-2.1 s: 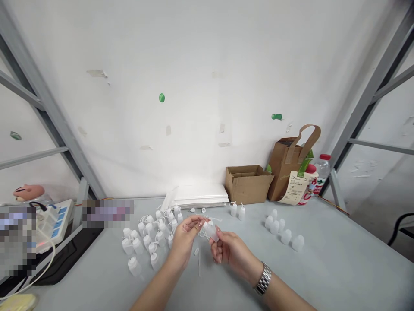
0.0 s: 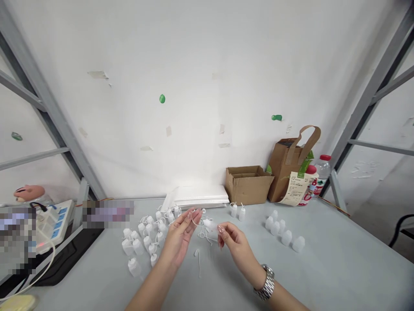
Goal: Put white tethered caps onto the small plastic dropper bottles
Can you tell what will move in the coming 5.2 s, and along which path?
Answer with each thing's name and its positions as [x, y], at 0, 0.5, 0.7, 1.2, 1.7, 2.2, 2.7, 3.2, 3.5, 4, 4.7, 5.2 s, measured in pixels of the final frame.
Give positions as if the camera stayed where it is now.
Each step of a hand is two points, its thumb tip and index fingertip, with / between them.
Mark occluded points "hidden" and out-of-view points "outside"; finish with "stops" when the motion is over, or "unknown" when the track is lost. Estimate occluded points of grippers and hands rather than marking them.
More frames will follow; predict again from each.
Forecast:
small translucent dropper bottle: [213, 227] [213, 230] [213, 230] [213, 230] [212, 231] [212, 232] [248, 214] [249, 224] stops
small translucent dropper bottle: [299, 244] [299, 244] [299, 244] [299, 244] [299, 244] [299, 244] [299, 244] [299, 244] [299, 244] [305, 224] [214, 233] [212, 233]
white tethered cap: [206, 223] [205, 226] [205, 226] [205, 225] [205, 225] [205, 228] [248, 208] [249, 218] stops
left hand: [193, 214]/[194, 209] [196, 216]/[198, 212] [197, 215]/[199, 213] [196, 215]/[199, 214] [199, 215]/[203, 216] [203, 220]/[207, 221] [202, 226]/[205, 221] [202, 235]/[204, 231] [201, 237]/[205, 237] [204, 223]/[204, 222] [205, 221]/[209, 220] [208, 225]/[214, 221]
right hand: [220, 226]/[218, 235] [216, 231]/[215, 239] [216, 231]/[215, 240] [216, 231]/[215, 239] [217, 229]/[216, 240] [214, 234]/[215, 243] [241, 216]/[244, 219] [249, 227]/[252, 220] [297, 238]/[304, 226] [295, 223]/[294, 228] [209, 234]/[212, 243] [210, 234]/[211, 242]

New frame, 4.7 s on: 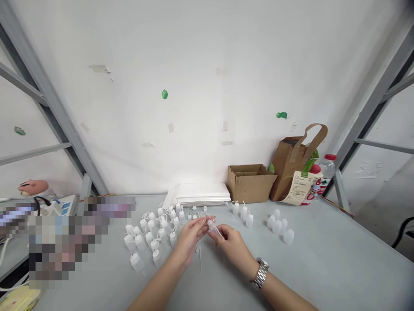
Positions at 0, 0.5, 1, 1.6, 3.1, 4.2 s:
left hand: [207, 219]/[211, 218] [209, 223]/[216, 219] [209, 225]/[217, 224] [208, 226]/[217, 224] [210, 225]/[216, 219] [210, 226]/[218, 220]

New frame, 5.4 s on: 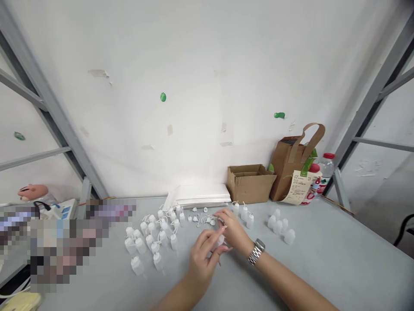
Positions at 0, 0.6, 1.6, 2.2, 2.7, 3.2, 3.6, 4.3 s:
small translucent dropper bottle: [219, 241] [205, 227] [215, 232] [213, 231] [215, 232] [215, 232] [214, 234] [209, 240]
white tethered cap: hidden hidden [218, 222] [217, 224] [218, 224] [217, 226] [216, 227] [213, 230]
left hand: [221, 245]/[224, 229] [211, 224]/[207, 216] [220, 229]/[222, 231] [216, 233]/[216, 226] [218, 229]/[221, 232] [215, 235]/[220, 233] [214, 236]/[218, 229] [215, 237]/[217, 233]
right hand: [222, 222]/[212, 217] [219, 229]/[212, 228] [221, 216]/[216, 218] [217, 225]/[216, 224] [220, 222]/[218, 224] [218, 221]/[225, 232] [217, 221]/[224, 236] [217, 232]/[208, 223]

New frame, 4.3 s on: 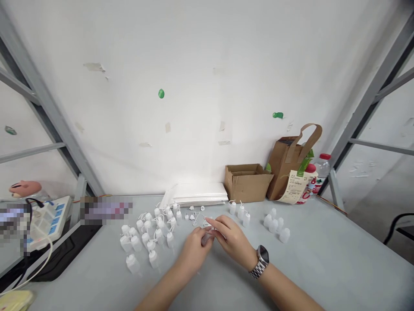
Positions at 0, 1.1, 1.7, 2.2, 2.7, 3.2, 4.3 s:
small translucent dropper bottle: [206, 238] [212, 227] [212, 227] [212, 227] [210, 225] [252, 198] [251, 208]
white tethered cap: [210, 229] [216, 221] [216, 223] [216, 222] [213, 220] [256, 196] [252, 203]
left hand: [211, 235]/[214, 232] [213, 228]/[213, 221] [214, 229]/[214, 223] [214, 227]/[215, 225] [212, 226]/[212, 221] [203, 229]/[204, 223] [202, 233]/[201, 227]
right hand: [214, 230]/[204, 222] [223, 211]/[218, 221] [220, 213]/[222, 228] [222, 212]/[213, 215] [220, 216]/[215, 211] [258, 191]/[255, 192] [274, 210]/[280, 210]

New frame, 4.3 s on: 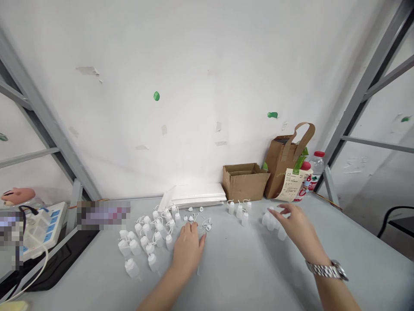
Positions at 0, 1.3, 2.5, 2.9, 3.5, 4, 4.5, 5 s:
small translucent dropper bottle: [282, 233] [220, 228] [214, 228] [215, 229] [215, 232] stops
left hand: [201, 234]/[200, 228] [198, 230]/[202, 225] [206, 225]/[201, 230] [209, 230]/[205, 234] [211, 230]/[206, 233] [212, 227]/[212, 223] [210, 228]/[212, 222] [209, 224]/[213, 222]
right hand: [271, 208]/[277, 208] [220, 231]/[216, 229] [213, 232]/[213, 232] [213, 234]/[212, 233] [212, 236]/[209, 230] [212, 236]/[209, 232] [211, 234]/[209, 236] [213, 236]/[213, 237]

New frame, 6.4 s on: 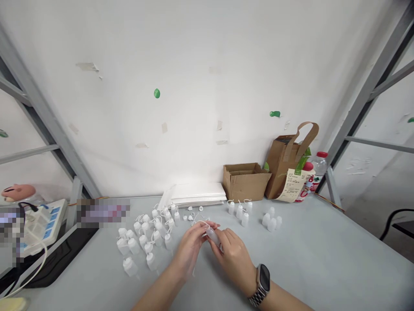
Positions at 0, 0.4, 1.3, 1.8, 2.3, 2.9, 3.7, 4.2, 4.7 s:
small translucent dropper bottle: [213, 235] [211, 234] [210, 230] [210, 231] [209, 231] [213, 228] [222, 220] [218, 223] [209, 236]
white tethered cap: [208, 227] [207, 227] [208, 223] [207, 223] [207, 224] [208, 221] [220, 210] [215, 214] [204, 224]
left hand: [207, 226]/[215, 227] [206, 230]/[213, 225] [204, 227]/[212, 221] [203, 228]/[212, 221] [204, 229]/[210, 222] [206, 226]/[210, 219] [206, 238]/[215, 237] [200, 232]/[206, 228] [200, 221]/[202, 216]
right hand: [212, 239]/[211, 236] [213, 239]/[210, 230] [211, 233]/[213, 250] [211, 234]/[213, 251] [210, 237]/[212, 254] [208, 233]/[207, 236] [220, 222]/[217, 227] [215, 226]/[212, 228] [206, 241]/[205, 244]

